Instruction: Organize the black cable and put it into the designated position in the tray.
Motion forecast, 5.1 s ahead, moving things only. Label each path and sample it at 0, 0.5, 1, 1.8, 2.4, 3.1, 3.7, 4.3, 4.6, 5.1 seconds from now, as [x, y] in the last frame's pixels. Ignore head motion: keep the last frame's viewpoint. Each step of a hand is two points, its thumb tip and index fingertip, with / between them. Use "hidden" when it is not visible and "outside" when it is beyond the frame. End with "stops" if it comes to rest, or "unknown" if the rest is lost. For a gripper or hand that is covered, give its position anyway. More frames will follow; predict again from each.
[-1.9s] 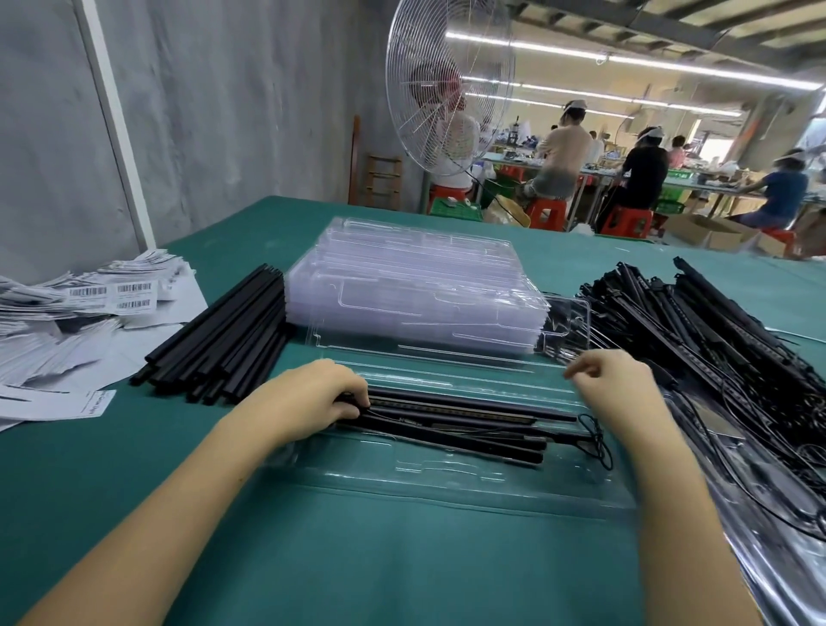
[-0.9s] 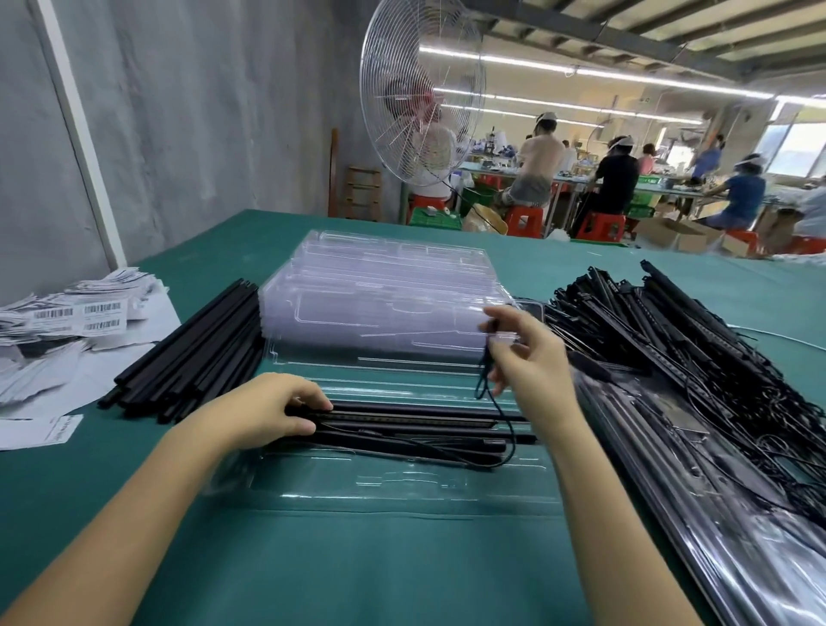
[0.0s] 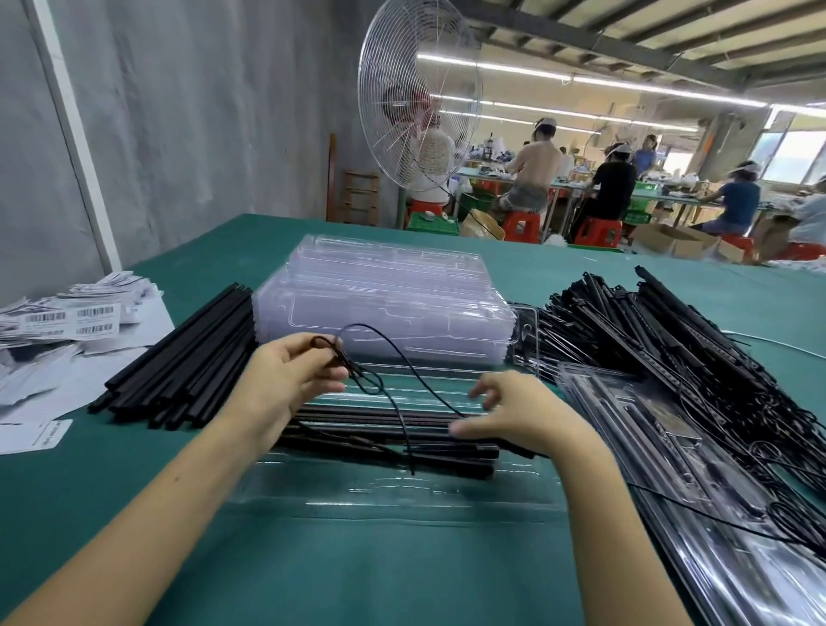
black cable with inline controller: [445, 403] [489, 350] [474, 323] [458, 369] [428, 415] [559, 375] [530, 403] [469, 383] [515, 369] [535, 392]
left hand: [328, 352]/[340, 347] [330, 338]/[334, 325] [371, 422]/[366, 344] [330, 324]/[345, 344] [360, 364]/[372, 378] [365, 387]/[360, 422] [388, 389]/[393, 392] [355, 404]/[352, 406] [356, 427]/[348, 419] [354, 435]/[344, 412]
right hand: [448, 427]/[464, 398] [476, 364]/[494, 379] [470, 325]/[475, 295] [529, 390]/[563, 422] [480, 339]/[466, 314] [642, 379]/[638, 332] [577, 382]/[573, 358] [486, 365]/[462, 350] [527, 374]/[514, 346] [555, 372]/[537, 337]

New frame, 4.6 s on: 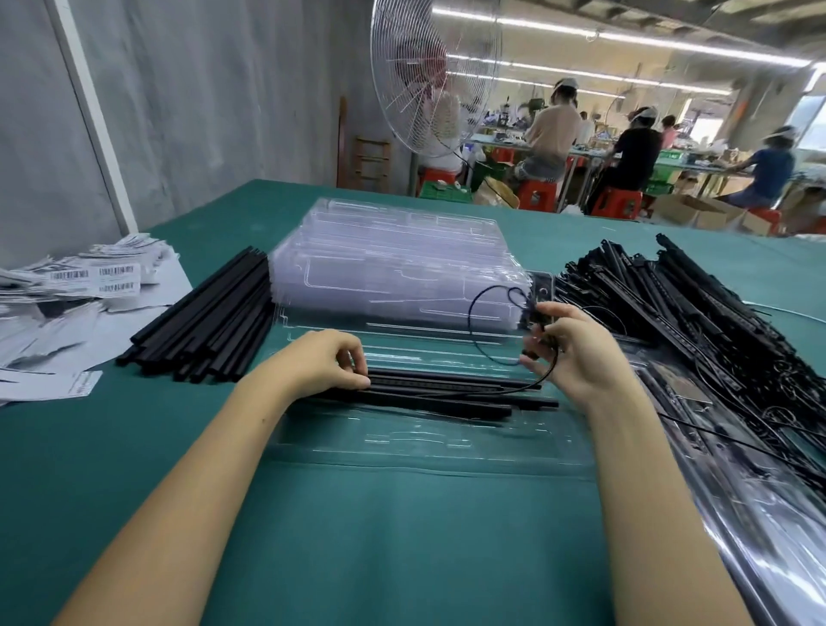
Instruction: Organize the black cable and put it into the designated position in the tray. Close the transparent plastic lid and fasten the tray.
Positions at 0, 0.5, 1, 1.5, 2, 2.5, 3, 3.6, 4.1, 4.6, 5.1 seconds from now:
black cable with inline controller: [532, 329] [551, 353] [550, 366] [553, 391] [549, 431] [566, 337] [561, 425] [563, 401] [534, 413] [547, 373] [555, 353]
left hand: [372, 385]/[364, 377] [370, 393]/[361, 371] [359, 392]/[357, 378] [342, 392]/[362, 376] [342, 390]/[362, 376] [342, 390]/[364, 371] [344, 385]/[364, 362] [457, 400]/[458, 402] [463, 390]/[452, 400] [468, 376]/[467, 381] [464, 387]/[458, 383]
right hand: [542, 337]/[531, 308] [571, 335]/[554, 300] [570, 353]/[551, 338] [577, 364]/[548, 366] [571, 389]/[537, 388] [587, 358]/[556, 357] [579, 401]/[534, 406] [578, 380]/[571, 385] [543, 411]/[496, 402] [531, 341]/[517, 340] [590, 338]/[603, 326]

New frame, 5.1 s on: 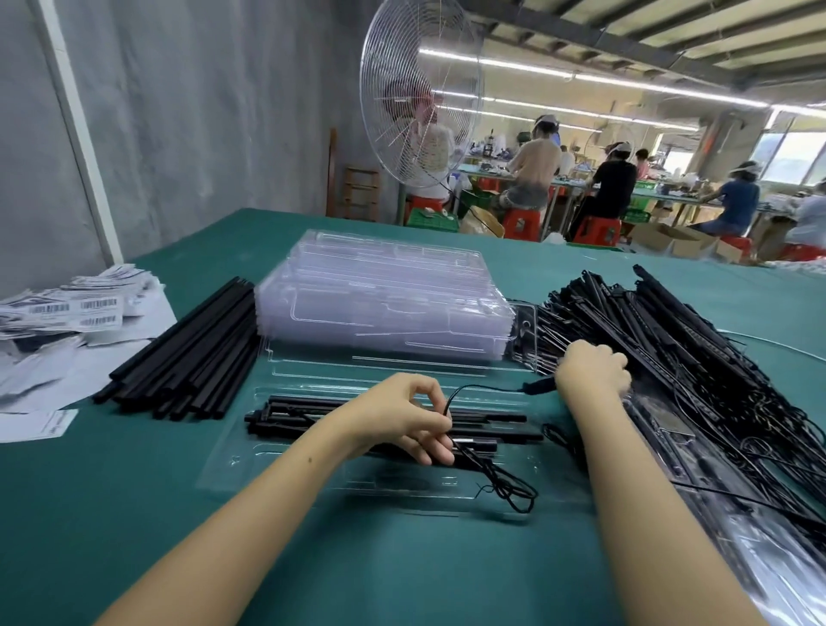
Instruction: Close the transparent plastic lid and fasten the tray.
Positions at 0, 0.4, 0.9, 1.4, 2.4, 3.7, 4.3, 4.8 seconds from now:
black cable with inline controller: [537, 386] [493, 316] [457, 388] [415, 396] [395, 340] [403, 462] [403, 476] [400, 480]
left hand: [448, 423]/[441, 418] [451, 414]/[444, 414] [420, 370]/[443, 369] [425, 292]/[442, 309] [222, 304]/[159, 301] [399, 441]/[392, 441] [395, 470]/[386, 468] [395, 472]/[386, 466]
right hand: [571, 369]/[583, 357] [514, 335]/[516, 335] [428, 319]/[417, 300] [433, 347]/[428, 334] [546, 380]/[579, 385] [407, 468]/[417, 453] [409, 474]/[407, 459] [407, 474]/[405, 462]

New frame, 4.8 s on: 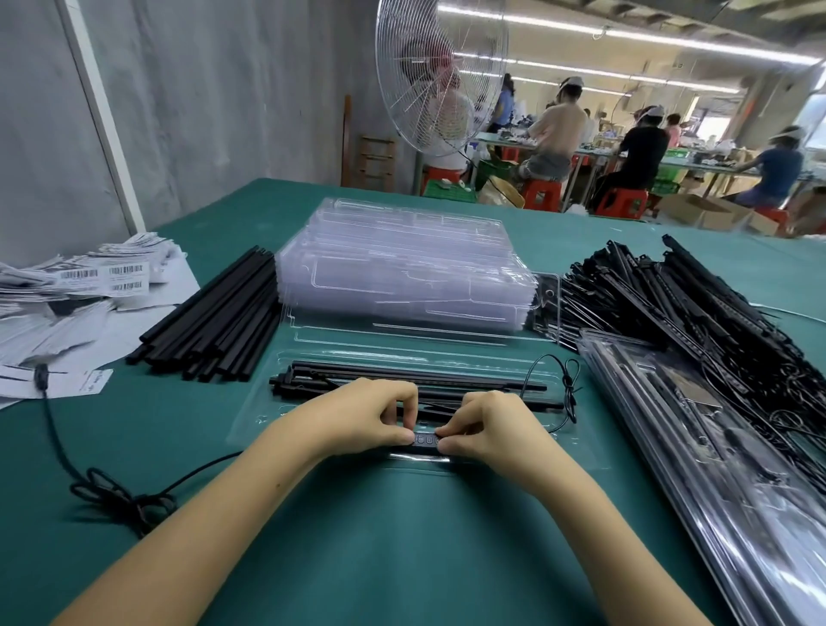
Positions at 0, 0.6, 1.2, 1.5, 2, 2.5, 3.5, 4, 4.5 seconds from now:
black cable with inline controller: [423, 441] [406, 449] [413, 450] [416, 447] [493, 438] [492, 405] [502, 452] [512, 431] [497, 451]
left hand: [418, 434]/[409, 428] [398, 443]/[390, 439] [399, 446]/[393, 439] [400, 440]/[392, 436] [473, 420]/[475, 377] [472, 420]/[477, 382] [480, 428]/[512, 384] [482, 433]/[492, 391] [483, 433]/[503, 378]
right hand: [430, 436]/[428, 425] [413, 441]/[411, 430] [567, 399]/[547, 374] [591, 353]/[596, 354] [603, 376]/[607, 374] [515, 375]/[501, 370] [513, 409]/[532, 434] [524, 383]/[520, 393] [510, 449]/[515, 453]

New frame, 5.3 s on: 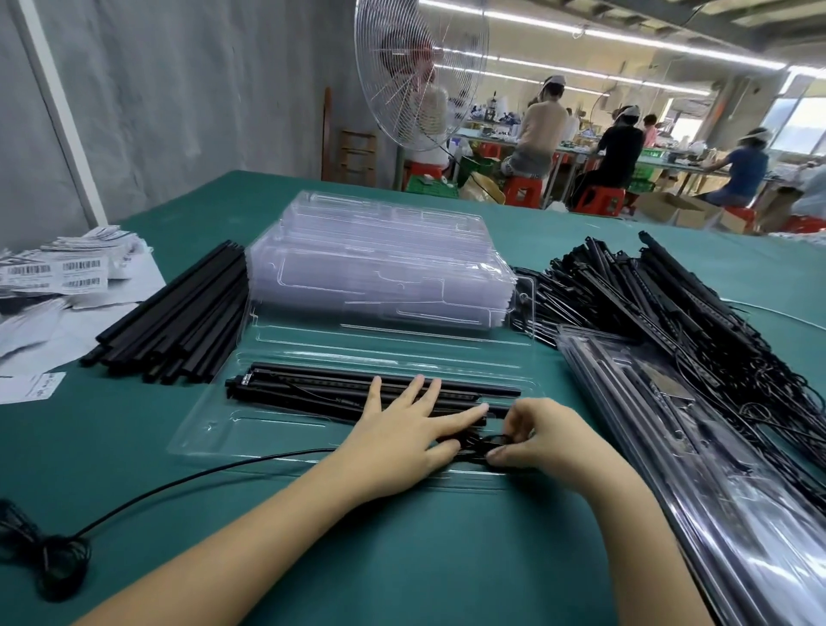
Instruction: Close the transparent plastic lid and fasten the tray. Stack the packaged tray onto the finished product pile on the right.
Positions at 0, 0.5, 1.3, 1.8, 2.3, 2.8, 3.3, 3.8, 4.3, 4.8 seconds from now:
black cable with inline controller: [475, 448] [490, 453] [494, 466] [493, 463] [491, 465] [480, 459] [488, 461] [495, 464] [509, 468] [500, 459]
left hand: [461, 436]/[491, 400] [457, 433]/[493, 403] [446, 433]/[504, 425] [446, 435]/[504, 423] [443, 436]/[508, 423] [443, 435]/[493, 407] [448, 432]/[481, 443] [474, 476]/[500, 423] [476, 484]/[502, 434] [478, 479]/[503, 433]
right hand: [479, 459]/[501, 438] [490, 444]/[510, 431] [518, 434]/[515, 433] [535, 434]/[510, 439] [531, 437]/[496, 431] [483, 432]/[492, 429] [499, 453]/[516, 452] [494, 444]/[498, 419] [514, 401]/[515, 400] [534, 285]/[532, 296]

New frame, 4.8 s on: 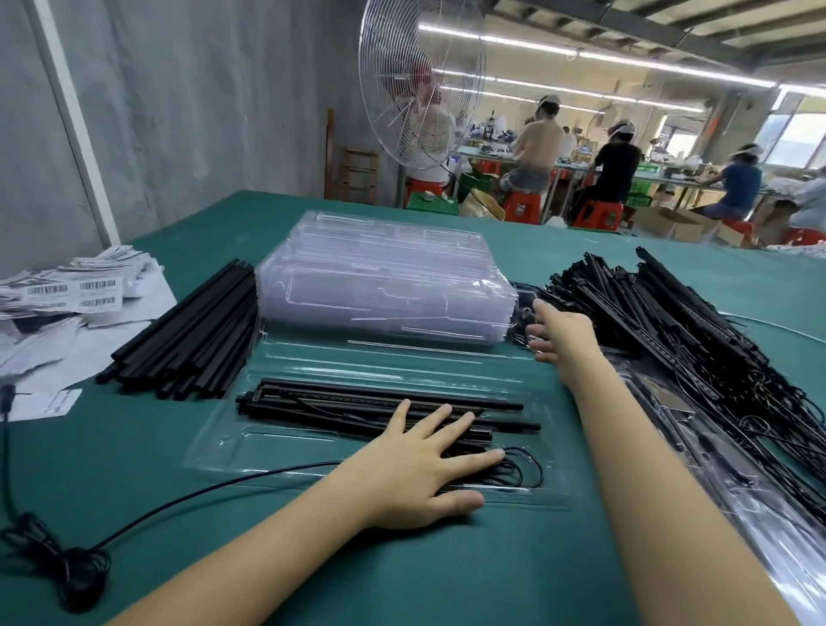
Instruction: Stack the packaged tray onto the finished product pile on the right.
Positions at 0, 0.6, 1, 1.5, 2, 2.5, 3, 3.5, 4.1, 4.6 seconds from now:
black cable with inline controller: [501, 470] [510, 474] [450, 473] stops
clear plastic clamshell tray: [387, 413] [381, 420] [372, 426] [373, 425] [374, 431] [376, 434] [377, 433] [380, 432] [370, 432] [364, 439]
left hand: [481, 492]/[505, 447] [479, 489]/[503, 448] [483, 489]/[507, 441] [435, 489]/[454, 428] [417, 525]/[426, 432] [380, 439]/[385, 380] [374, 449]/[379, 397] [370, 449]/[376, 394] [353, 454]/[371, 390] [350, 458]/[373, 400]
right hand: [532, 301]/[531, 312] [567, 361]/[548, 401] [534, 453]/[525, 420] [536, 451]/[526, 432] [532, 457]/[522, 436] [531, 459]/[523, 437] [543, 452]/[557, 444] [540, 451]/[559, 452] [531, 468]/[544, 471] [531, 486]/[540, 494]

